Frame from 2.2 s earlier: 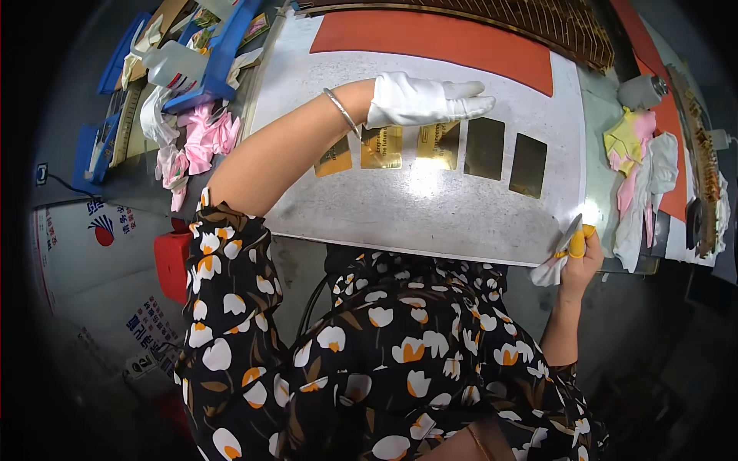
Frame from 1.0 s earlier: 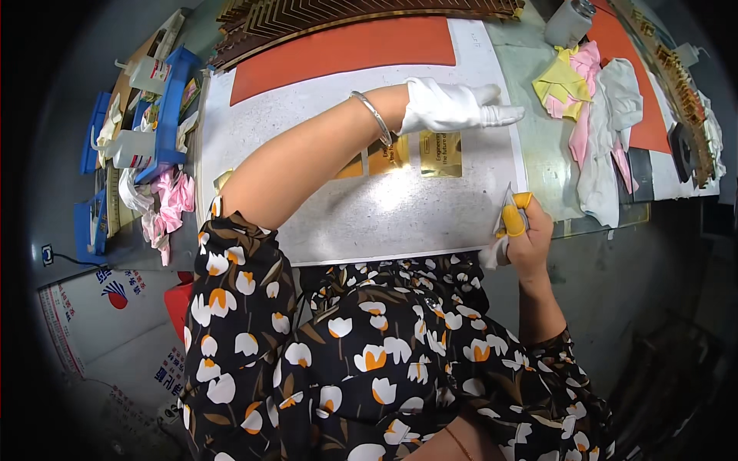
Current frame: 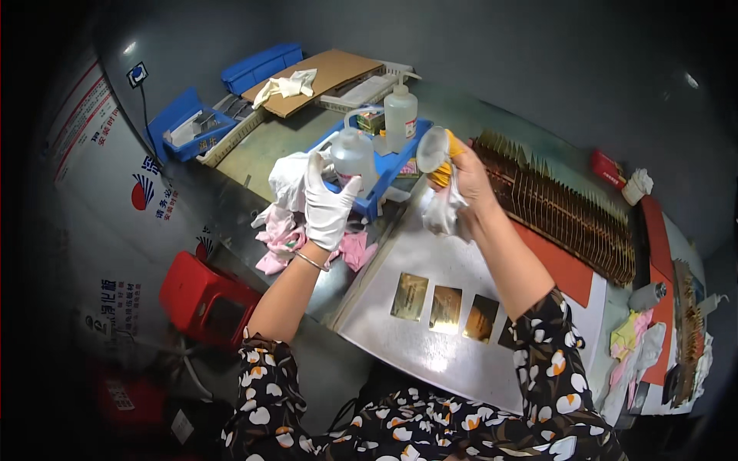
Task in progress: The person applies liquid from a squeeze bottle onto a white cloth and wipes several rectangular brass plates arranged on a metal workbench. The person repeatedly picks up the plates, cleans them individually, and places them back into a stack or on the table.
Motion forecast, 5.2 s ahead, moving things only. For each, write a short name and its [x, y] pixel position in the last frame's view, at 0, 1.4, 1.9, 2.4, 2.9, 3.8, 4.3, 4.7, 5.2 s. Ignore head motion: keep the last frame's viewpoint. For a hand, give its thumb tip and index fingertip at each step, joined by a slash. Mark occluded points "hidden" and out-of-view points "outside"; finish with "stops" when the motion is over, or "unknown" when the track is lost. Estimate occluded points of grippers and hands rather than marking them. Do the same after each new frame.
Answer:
round wiping pad wrapped in white cloth: [436, 167] [389, 133] [513, 236] [627, 369] [606, 391] [561, 350] [553, 337] [549, 347] [543, 362]
left hand: [360, 183]/[319, 155] [365, 180]/[346, 159] [378, 179]/[350, 141] [627, 345]/[638, 345] [623, 353]/[626, 352] [533, 370]/[556, 327] [538, 364]/[554, 316] unknown
right hand: [445, 140]/[429, 137] [395, 117]/[383, 103] [525, 209]/[511, 216] [627, 361]/[630, 366] [610, 384]/[610, 387] [564, 345]/[568, 346] [558, 333]/[561, 335] [552, 345]/[557, 347] [543, 360]/[550, 364]

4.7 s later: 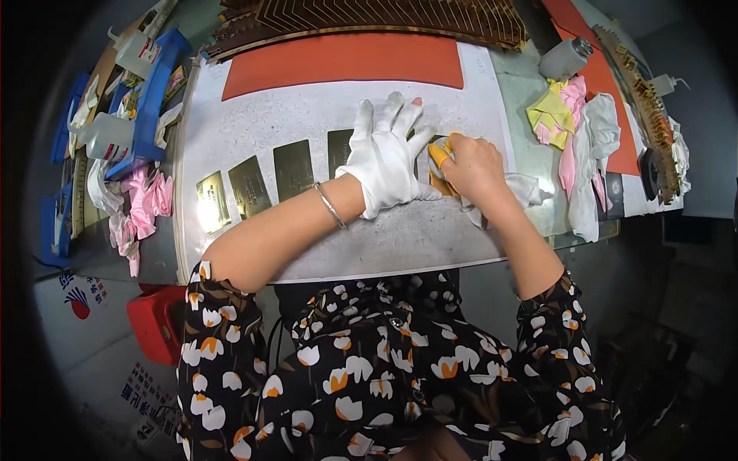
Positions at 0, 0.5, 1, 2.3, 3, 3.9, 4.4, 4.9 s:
round wiping pad wrapped in white cloth: [441, 159] [441, 184] [447, 213] [398, 180] [352, 133] [357, 182] [305, 150] [302, 161]
right hand: [442, 156]/[454, 156] [438, 180]/[454, 182] [440, 201]/[461, 200] [402, 182]/[414, 178] [354, 128]/[365, 127] [353, 184]/[372, 183] [303, 146]/[321, 142] [301, 158]/[316, 154]

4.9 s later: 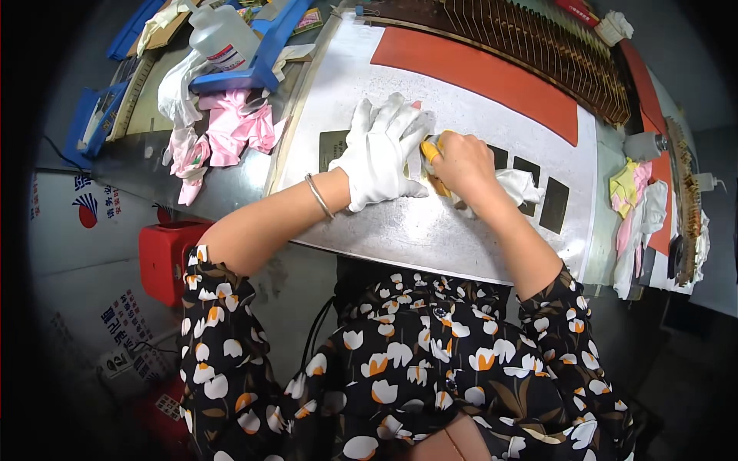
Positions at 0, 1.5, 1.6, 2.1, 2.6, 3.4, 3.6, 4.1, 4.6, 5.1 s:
round wiping pad wrapped in white cloth: [431, 154] [389, 155] [385, 164] [397, 196] [341, 131] [352, 248] [503, 283] [586, 284] stops
rectangular brass plate: [555, 205] [555, 205] [555, 205] [555, 205] [555, 205] [555, 205] [555, 205] [552, 205] [578, 219] [563, 209]
left hand: [417, 188]/[424, 122] [383, 187]/[372, 122] [382, 188]/[371, 122] [342, 190]/[341, 109] [335, 188]/[320, 120] [322, 190]/[326, 112] [446, 199]/[456, 113] [540, 221]/[569, 173] [570, 235]/[592, 198] [506, 205]/[538, 154]
right hand: [433, 151]/[445, 153] [391, 155]/[401, 154] [386, 162]/[401, 161] [395, 195]/[409, 189] [344, 130]/[355, 127] [354, 244]/[369, 241] [491, 277]/[495, 282] [595, 261]/[588, 270] stops

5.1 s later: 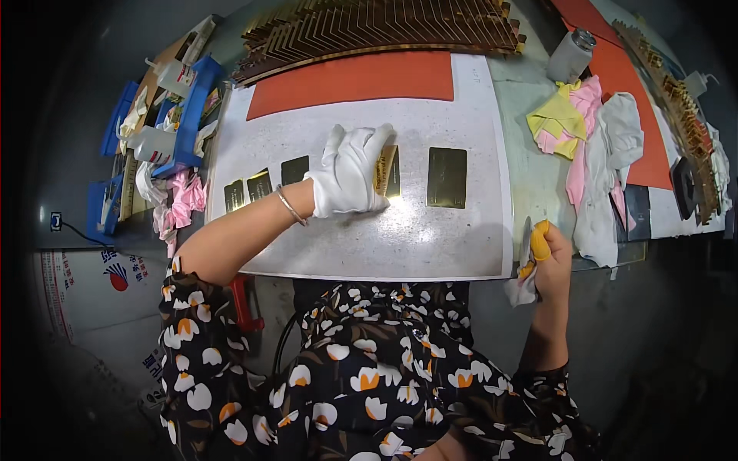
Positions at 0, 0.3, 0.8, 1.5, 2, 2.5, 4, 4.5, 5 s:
round wiping pad wrapped in white cloth: [526, 258] [526, 256] [525, 255] [530, 254] [530, 252] [534, 252] [542, 247] [547, 247] [550, 242]
rectangular brass plate: [259, 186] [259, 186] [259, 186] [259, 186] [259, 186] hidden [266, 192] [281, 195] [257, 193]
rectangular brass plate: [295, 172] [295, 172] [295, 172] [295, 172] [295, 172] [302, 185] [290, 181] stops
rectangular brass plate: [337, 168] [337, 168] [337, 168] [345, 175] [348, 180] [336, 173] stops
rectangular brass plate: [387, 171] [386, 171] [402, 184] [386, 172] stops
left hand: [383, 196]/[392, 131] [381, 196]/[391, 140] [382, 200]/[393, 169] [342, 199]/[341, 133] [344, 194]/[351, 149] [306, 209]/[300, 151] [282, 217]/[263, 157] [280, 213]/[280, 168] [269, 215]/[246, 167]
right hand: [531, 233]/[527, 244] [533, 233]/[530, 243] [533, 230]/[528, 238] [538, 230]/[532, 231] [540, 229]/[534, 231] [548, 227]/[540, 228] [556, 224]/[549, 219] [562, 226]/[554, 219] [564, 220]/[556, 216]

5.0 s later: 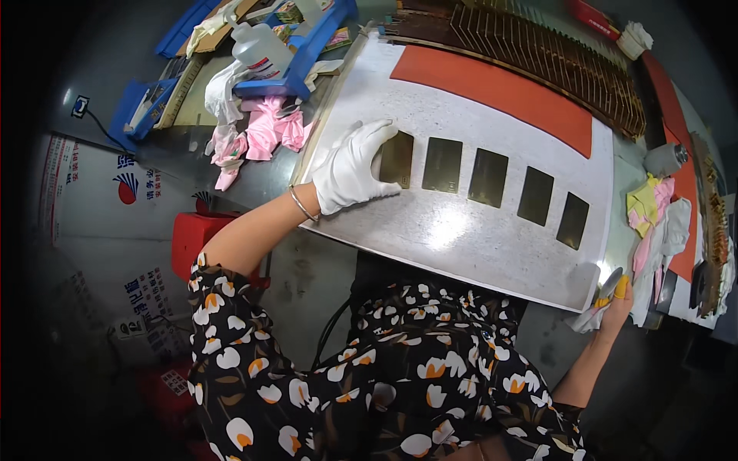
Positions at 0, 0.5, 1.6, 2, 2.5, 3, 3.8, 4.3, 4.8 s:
round wiping pad wrapped in white cloth: [604, 294] [608, 295] [323, 21] [285, 7] [278, 4] [289, 5] [650, 252] [626, 272] [622, 274]
rectangular brass plate: hidden [359, 162] [357, 146] stops
left hand: [392, 188]/[394, 127] [354, 184]/[365, 127] [276, 72]/[238, 59] [287, 59]/[263, 50] [285, 60]/[263, 52] [281, 61]/[260, 50] [647, 223]/[659, 220] [644, 232]/[653, 237] [589, 215]/[609, 167]
right hand: [620, 281]/[614, 275] [624, 282]/[618, 276] [320, 0]/outside outside outside outside [652, 246]/[656, 248] [631, 260]/[632, 266] [619, 269]/[625, 270]

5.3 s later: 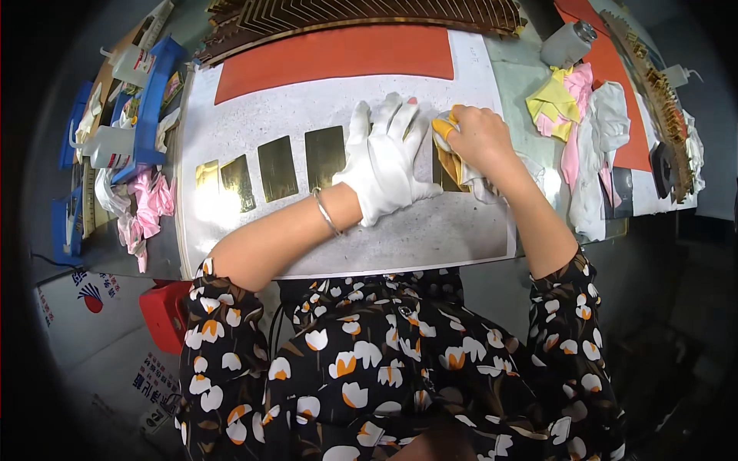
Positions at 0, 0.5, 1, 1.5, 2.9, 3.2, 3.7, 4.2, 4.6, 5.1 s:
round wiping pad wrapped in white cloth: [445, 134] [444, 165] [447, 207] [387, 122] [330, 129] [334, 154] [344, 213] [287, 139] [291, 176] [285, 215]
left hand: [433, 185]/[423, 118] [433, 188]/[430, 123] [422, 192]/[423, 112] [374, 180]/[357, 116] [320, 189]/[296, 124] [325, 190]/[311, 124] [301, 194]/[281, 123] [287, 190]/[256, 133] [288, 196]/[267, 132] [250, 214]/[220, 156]
right hand: [442, 128]/[457, 129] [439, 157]/[460, 162] [443, 202]/[464, 204] [387, 119]/[400, 118] [331, 126]/[342, 122] [336, 152]/[349, 149] [337, 208]/[359, 202] [289, 136]/[297, 130] [290, 173]/[305, 169] [279, 210]/[302, 202]

